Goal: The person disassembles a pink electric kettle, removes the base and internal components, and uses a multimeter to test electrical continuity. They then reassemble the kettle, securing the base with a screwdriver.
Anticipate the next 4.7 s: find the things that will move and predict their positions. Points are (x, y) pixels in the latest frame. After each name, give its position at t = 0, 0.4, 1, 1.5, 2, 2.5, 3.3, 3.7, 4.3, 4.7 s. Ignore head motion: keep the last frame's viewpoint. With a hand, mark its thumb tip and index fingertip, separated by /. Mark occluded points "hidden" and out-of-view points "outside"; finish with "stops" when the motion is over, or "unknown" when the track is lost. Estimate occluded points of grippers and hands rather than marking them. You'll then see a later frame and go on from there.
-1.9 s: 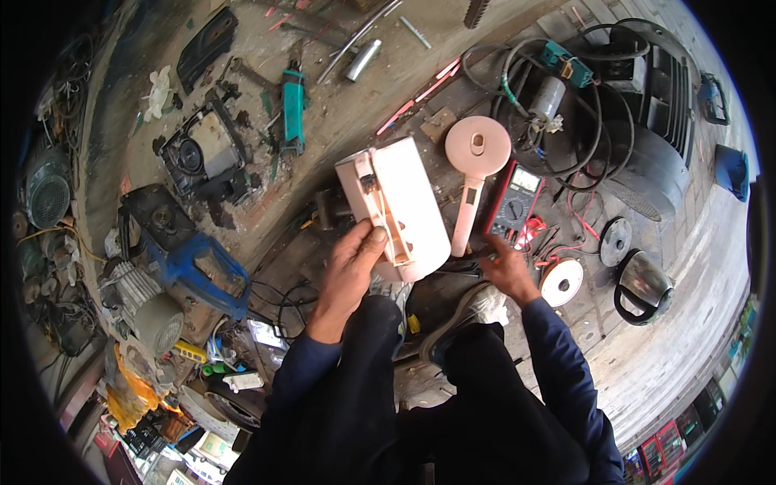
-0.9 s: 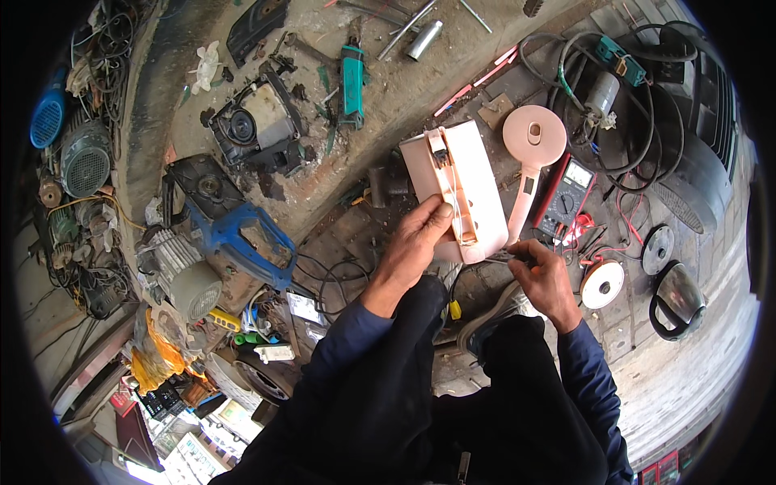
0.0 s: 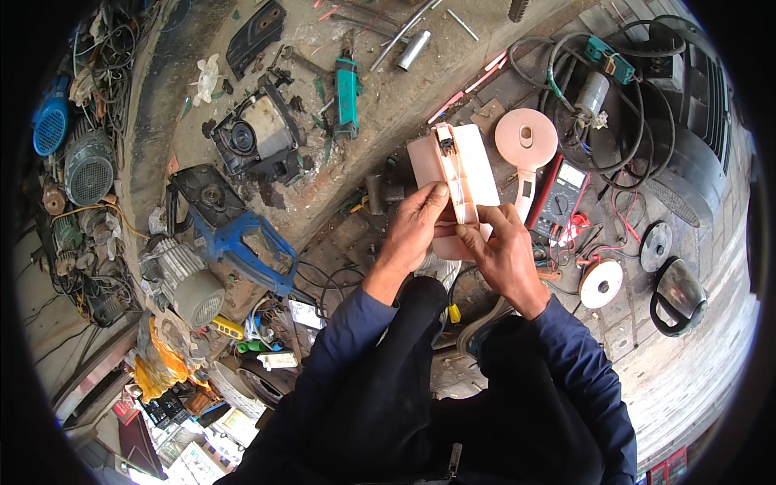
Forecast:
pink kettle body: (453, 188) (454, 189) (454, 187) (455, 199) (470, 195) (482, 202) (481, 200) (470, 193) stops
black kettle switch with white wires: (446, 145) (447, 147) (443, 146) (456, 182) (498, 220) (507, 226) (520, 234) (496, 216) (460, 197) (463, 195)
small pale switch cap: hidden hidden (440, 133) (453, 168) (498, 207) (523, 235) (562, 239) (579, 241) hidden hidden
left hand: (440, 185)/(458, 184) (413, 194)/(412, 197) (429, 143)/(473, 149) (432, 172)/(486, 174) (479, 214)/(518, 209) (504, 240)/(529, 239) (505, 236)/(528, 233) (479, 217)/(515, 210) (440, 196)/(486, 190) (444, 194)/(488, 189)
right hand: (464, 229)/(475, 212) (464, 230)/(475, 215) (462, 236)/(472, 218) (547, 292)/(549, 294) (550, 298)/(556, 294) (526, 257)/(534, 220) (534, 248)/(537, 224) (587, 245)/(580, 231) (608, 245)/(607, 236) (602, 231)/(604, 227)

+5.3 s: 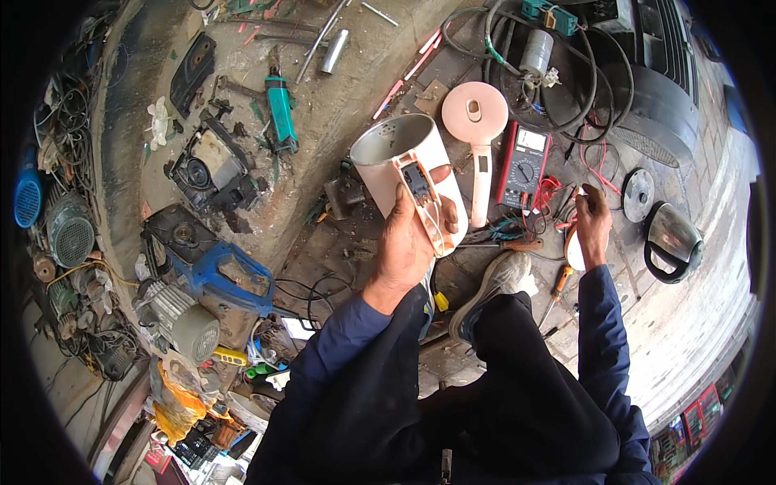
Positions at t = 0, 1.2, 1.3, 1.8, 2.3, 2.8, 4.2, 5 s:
pink kettle body: (410, 182) (413, 177) (416, 181) (431, 184) (415, 178) (408, 177) (413, 180) (419, 189)
orange and black screwdriver: (558, 289) (558, 289) (558, 289) (560, 285) (617, 275) (560, 222) (523, 204) (468, 227)
black kettle switch with white wires: (416, 181) (427, 190) (418, 187) (405, 183) (425, 179) (434, 174) (444, 172) (459, 174)
left hand: (392, 185)/(445, 171) (401, 189)/(451, 178) (395, 189)/(445, 176) (387, 182)/(437, 170) (400, 183)/(457, 173) (411, 176)/(457, 162) (424, 179)/(460, 160) (443, 181)/(472, 166)
right hand: (582, 198)/(585, 187) (558, 210)/(556, 208) (585, 229)/(579, 239) (555, 287)/(571, 283) (611, 272)/(625, 258) (633, 259)/(704, 176) (610, 223)/(677, 143) (582, 260)/(581, 188)

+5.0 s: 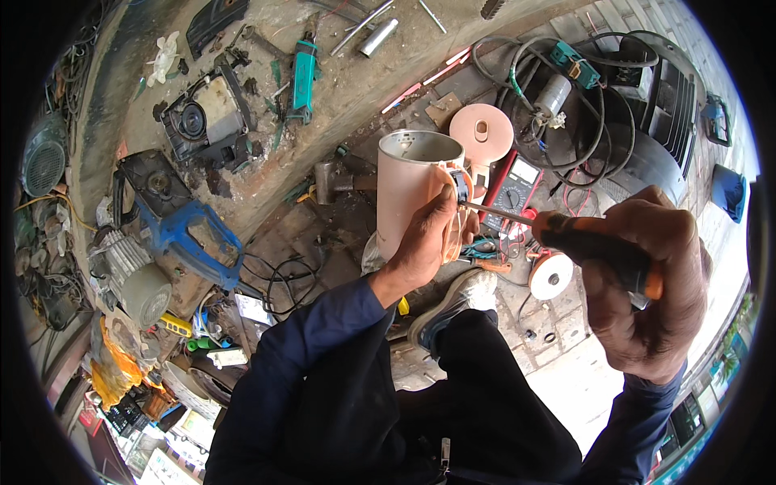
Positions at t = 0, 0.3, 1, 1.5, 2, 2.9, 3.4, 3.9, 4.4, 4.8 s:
orange and black screwdriver: (570, 235) (578, 214) (574, 222) (580, 218) (581, 217) (578, 224) (579, 225) (585, 209) (578, 205) (582, 220)
right hand: (594, 280)/(606, 225) (606, 233)/(632, 181) (578, 272)/(616, 211) (579, 265)/(627, 181) (606, 227)/(612, 181) (620, 246)/(607, 200) (596, 236)/(600, 193) (587, 236)/(609, 162) (611, 239)/(622, 187) (735, 184)/(686, 212)

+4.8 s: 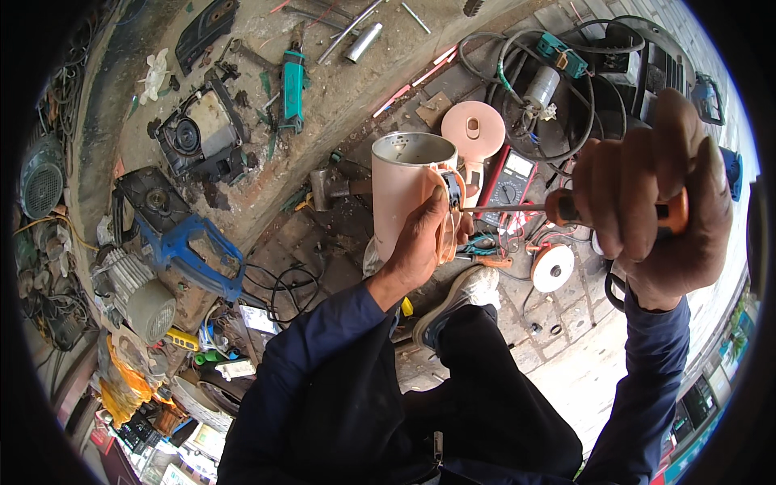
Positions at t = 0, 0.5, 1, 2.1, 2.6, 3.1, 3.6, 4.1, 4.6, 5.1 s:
pink kettle body: (415, 194) (414, 193) (414, 193) (416, 191) (410, 188) (416, 193) (420, 196) (414, 193) (413, 183) (408, 178)
orange and black screwdriver: (565, 207) (525, 203) (477, 214) (510, 306) hidden hidden hidden hidden hidden hidden
black kettle switch with white wires: (451, 188) (451, 188) (451, 187) (418, 182) (437, 197) (449, 204) (458, 212) (465, 222) (494, 225) (478, 199)
left hand: (437, 190)/(463, 182) (440, 185)/(470, 183) (434, 185)/(466, 195) (402, 183)/(444, 183) (420, 193)/(459, 198) (431, 199)/(464, 200) (433, 204)/(466, 208) (429, 196)/(463, 195) (410, 175)/(451, 170) (367, 149)/(417, 144)
right hand: (726, 159)/(677, 193) (498, 202)/(501, 198) (462, 211)/(469, 206) (516, 269)/(514, 272) (499, 238)/(502, 206) (465, 228)/(454, 178) (465, 234)/(463, 195) (466, 244)/(478, 208) (485, 247)/(503, 212) (473, 217)/(486, 186)

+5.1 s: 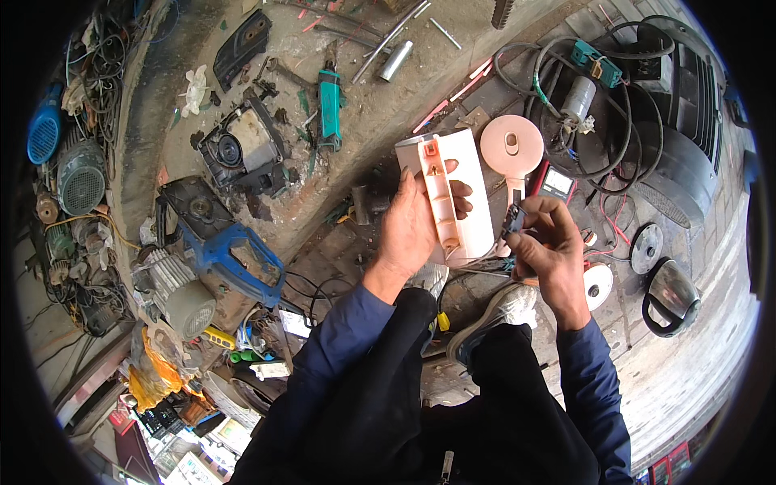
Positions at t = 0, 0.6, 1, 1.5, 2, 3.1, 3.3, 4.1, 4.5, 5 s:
pink kettle body: (445, 196) (454, 187) (462, 180) stops
black kettle switch with white wires: (513, 219) (490, 199) (493, 187) (430, 218) (415, 226) (415, 220) (413, 215) (414, 208) (415, 207) (424, 209)
left hand: (404, 168)/(454, 162) (457, 167)/(467, 163) (463, 165)/(465, 157) (405, 202)/(420, 199) (391, 217)/(401, 213) (393, 216)/(407, 216) (391, 214)/(403, 214) (389, 206)/(407, 211) (392, 206)/(399, 212) (402, 207)/(412, 198)
right hand: (507, 238)/(521, 206) (490, 221)/(496, 185) (499, 207)/(495, 172) (465, 248)/(461, 222) (473, 257)/(473, 244) (479, 233)/(479, 227) (479, 227)/(476, 220) stops

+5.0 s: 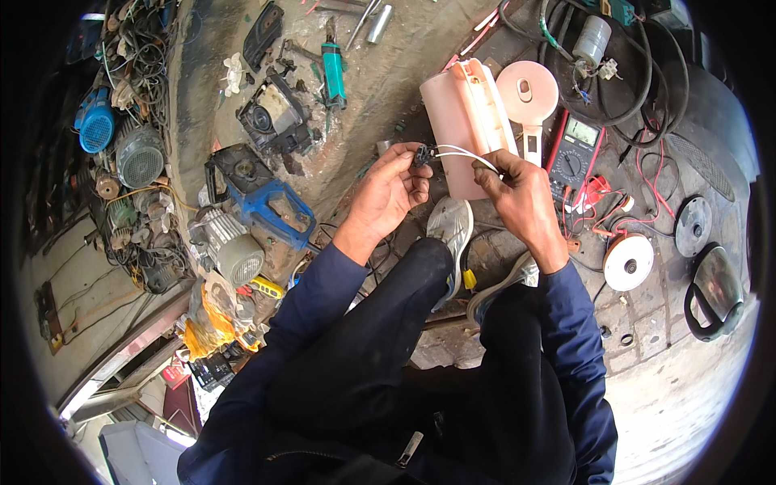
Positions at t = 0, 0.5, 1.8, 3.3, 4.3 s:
black kettle switch with white wires: (424, 156) (422, 157) (431, 203) (439, 226) (433, 220)
thin dark metal tool: hidden hidden hidden (446, 222) (578, 279)
left hand: (405, 155)/(416, 147) (402, 153)/(417, 146) (419, 212)/(419, 192) (431, 235)/(435, 220) (423, 226)/(423, 206)
right hand: (482, 172)/(481, 165) (484, 180)/(488, 157) (572, 277)/(576, 275) (462, 233)/(455, 221) (588, 256)/(586, 256)

